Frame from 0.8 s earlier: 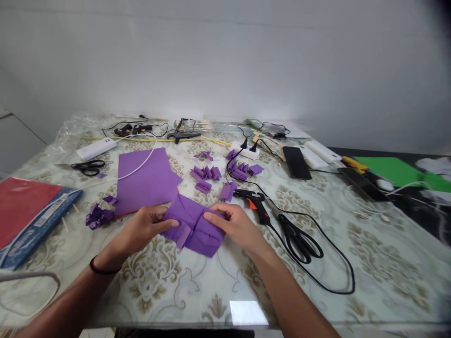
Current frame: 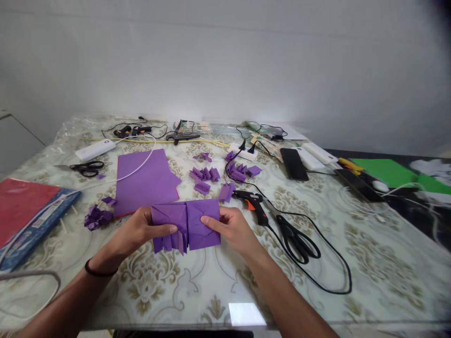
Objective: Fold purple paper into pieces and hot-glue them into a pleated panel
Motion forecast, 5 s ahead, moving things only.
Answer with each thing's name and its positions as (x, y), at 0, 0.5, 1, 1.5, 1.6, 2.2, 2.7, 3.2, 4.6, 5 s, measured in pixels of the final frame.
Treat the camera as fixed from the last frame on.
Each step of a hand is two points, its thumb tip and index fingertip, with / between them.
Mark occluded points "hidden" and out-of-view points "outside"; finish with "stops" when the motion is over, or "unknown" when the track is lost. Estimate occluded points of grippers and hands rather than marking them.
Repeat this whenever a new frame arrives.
folded purple paper panel: (187, 225) (188, 230) (182, 234) (182, 234) (182, 235) (176, 236) (184, 233) (186, 231) (180, 234) (178, 235)
left hand: (180, 228)/(177, 236) (180, 222)/(176, 226) (164, 209)/(166, 200) (181, 238)/(181, 215) (180, 238)/(182, 214) (160, 252)/(170, 228) (160, 253)/(172, 228) (162, 251)/(173, 231) (166, 240)/(170, 220) (163, 254)/(168, 246)
right hand: (200, 218)/(201, 223) (196, 220)/(198, 225) (208, 213)/(205, 198) (184, 242)/(180, 215) (183, 243)/(180, 215) (177, 249)/(174, 219) (157, 254)/(157, 222) (153, 238)/(157, 211) (190, 238)/(181, 230) (185, 252)/(175, 239)

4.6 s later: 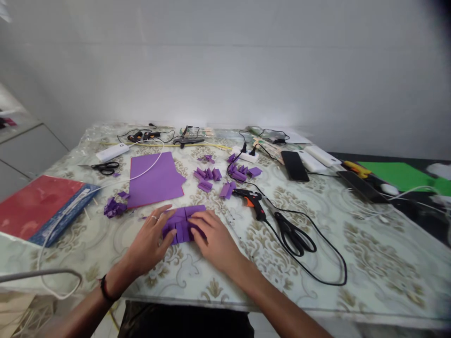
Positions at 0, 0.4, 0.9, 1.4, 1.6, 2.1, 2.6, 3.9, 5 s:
folded purple paper panel: (184, 223) (182, 225) (183, 227) (183, 225) (183, 225) (184, 225) (195, 223) (192, 233) (192, 247)
left hand: (172, 229)/(176, 212) (169, 241)/(173, 235) (170, 248)/(177, 234) (172, 243)/(179, 237) (172, 245)/(180, 231) (173, 249)/(182, 233) (191, 218)/(194, 205) (196, 223)/(206, 217) (192, 237)/(207, 222)
right hand: (193, 227)/(185, 221) (188, 240)/(180, 228) (186, 240)/(178, 229) (184, 237)/(174, 233) (182, 243)/(174, 237) (181, 266)/(174, 238) (182, 266)/(177, 239) (202, 247)/(201, 232) (206, 241)/(201, 238)

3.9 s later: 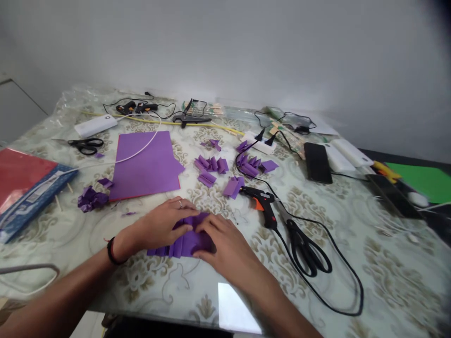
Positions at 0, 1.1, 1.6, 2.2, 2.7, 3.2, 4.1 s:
folded purple paper panel: (185, 237) (183, 255) (181, 254) (181, 247) stops
left hand: (191, 225)/(203, 219) (185, 243)/(204, 227) (191, 234)/(203, 233) (182, 209)/(180, 215) (179, 210)/(185, 213) (178, 220)/(196, 210) (181, 227)/(190, 239)
right hand: (195, 252)/(195, 236) (201, 248)/(195, 245) (207, 235)/(202, 241) (216, 231)/(210, 238) (215, 237)/(210, 240) (213, 239)/(206, 242) (206, 245)/(210, 240)

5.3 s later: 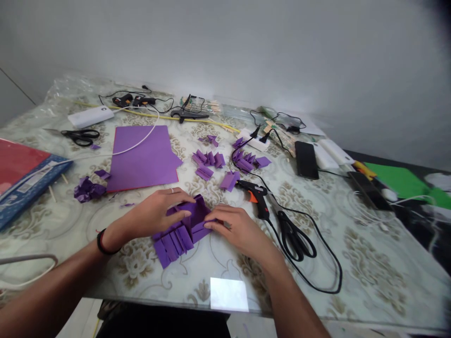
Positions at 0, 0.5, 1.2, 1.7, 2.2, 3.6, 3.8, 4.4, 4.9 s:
left hand: (189, 212)/(197, 205) (187, 217)/(196, 212) (184, 215)/(191, 215) (187, 220)/(189, 219) (183, 220)/(196, 212) (185, 217)/(196, 208) (185, 212)/(198, 204) (187, 214)/(188, 216) (179, 195)/(178, 199)
right hand: (204, 223)/(202, 226) (205, 221)/(201, 219) (203, 219)/(201, 212) (202, 217)/(201, 213) (202, 218)/(200, 212) (202, 224)/(202, 223) (201, 224)/(203, 223) (203, 228)/(199, 216) (206, 224)/(205, 225)

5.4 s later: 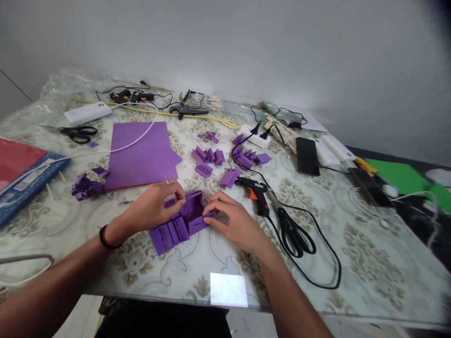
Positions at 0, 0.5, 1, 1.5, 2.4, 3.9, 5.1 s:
left hand: (183, 199)/(182, 203) (190, 212)/(190, 213) (183, 213)/(187, 210) (160, 235)/(149, 248) (139, 241)/(129, 255) (138, 242)/(129, 254) (133, 236)/(127, 252)
right hand: (205, 217)/(204, 218) (201, 216)/(198, 207) (193, 216)/(192, 218) (168, 241)/(175, 245) (184, 232)/(192, 247) (186, 233)/(197, 245) (184, 235)/(195, 250)

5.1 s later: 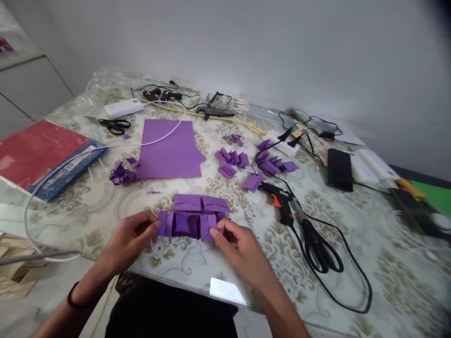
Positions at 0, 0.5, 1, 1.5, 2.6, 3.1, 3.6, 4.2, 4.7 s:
black hot glue gun with orange trigger: (280, 197) (280, 197) (280, 197) (280, 197) (280, 197) (279, 196) (291, 196) (315, 196) (232, 224)
left hand: (161, 222)/(153, 236) (163, 220)/(158, 231) (177, 233)/(186, 213) (177, 228)/(185, 212) (179, 228)/(186, 208) (174, 228)/(182, 209) (173, 228)/(181, 208) (174, 228)/(183, 209) (177, 231)/(190, 211)
right hand: (210, 228)/(218, 244) (208, 228)/(216, 244) (199, 226)/(207, 239) (193, 228)/(183, 223) (264, 198)/(259, 197) (275, 203)/(290, 200) unknown

